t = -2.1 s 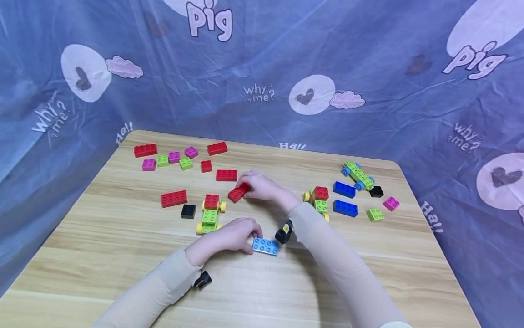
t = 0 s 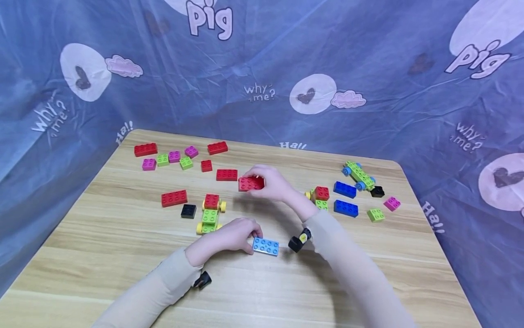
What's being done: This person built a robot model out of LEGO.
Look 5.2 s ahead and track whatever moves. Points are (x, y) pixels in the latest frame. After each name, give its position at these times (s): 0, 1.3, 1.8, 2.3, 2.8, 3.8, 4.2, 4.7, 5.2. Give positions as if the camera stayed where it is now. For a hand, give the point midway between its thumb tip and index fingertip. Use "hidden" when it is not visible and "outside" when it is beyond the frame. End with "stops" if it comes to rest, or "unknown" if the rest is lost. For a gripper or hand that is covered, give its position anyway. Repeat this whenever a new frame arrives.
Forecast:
red 2x4 brick: (251, 183) (281, 232) (281, 240) (279, 242) stops
right hand: (249, 185) (280, 238) (280, 247) (277, 251) stops

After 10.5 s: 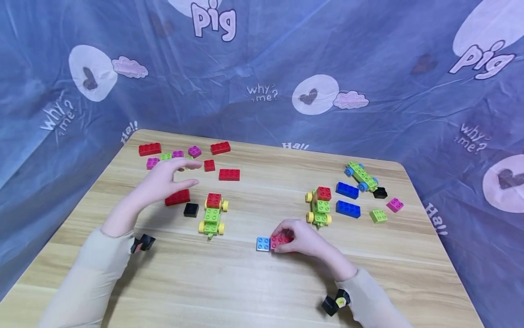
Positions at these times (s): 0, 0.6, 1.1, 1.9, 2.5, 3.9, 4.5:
red 2x4 brick: (177, 198) (177, 198) (177, 198) (178, 195) (178, 180) (258, 225) (259, 237)
left hand: (202, 174) (184, 183) (183, 193) (184, 199) (185, 181) (268, 230) (266, 243)

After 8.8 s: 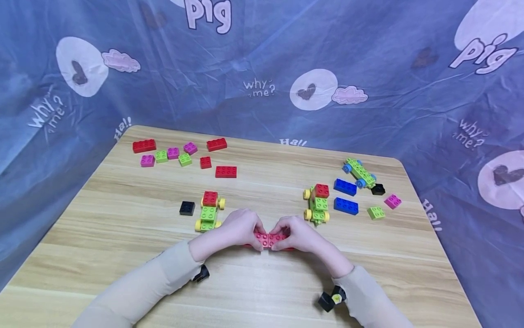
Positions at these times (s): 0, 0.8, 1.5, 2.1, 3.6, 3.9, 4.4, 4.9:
red 2x4 brick: (279, 240) (279, 240) (279, 240) (278, 239) (276, 234) (277, 229) (277, 222) (275, 212)
red 2x4 brick: (260, 240) (261, 239) (260, 239) (258, 239) (255, 232) (255, 227) (254, 221) (252, 211)
left hand: (269, 246) (269, 246) (269, 247) (268, 247) (260, 239) (261, 233) (259, 225) (256, 214)
right hand: (276, 246) (276, 246) (276, 247) (276, 247) (272, 242) (272, 235) (269, 225) (267, 215)

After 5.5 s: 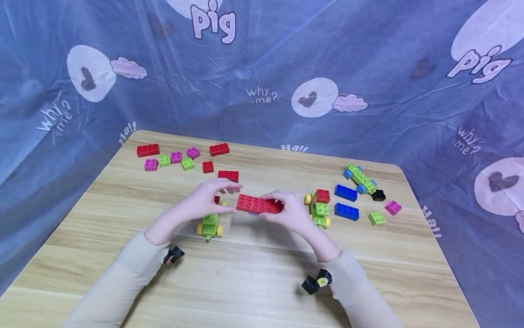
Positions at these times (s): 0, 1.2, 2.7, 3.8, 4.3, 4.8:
green toy car with yellow wheels and red brick: (211, 220) (210, 217) (240, 222) (249, 225) stops
left hand: (243, 200) (220, 203) (250, 210) (254, 206) stops

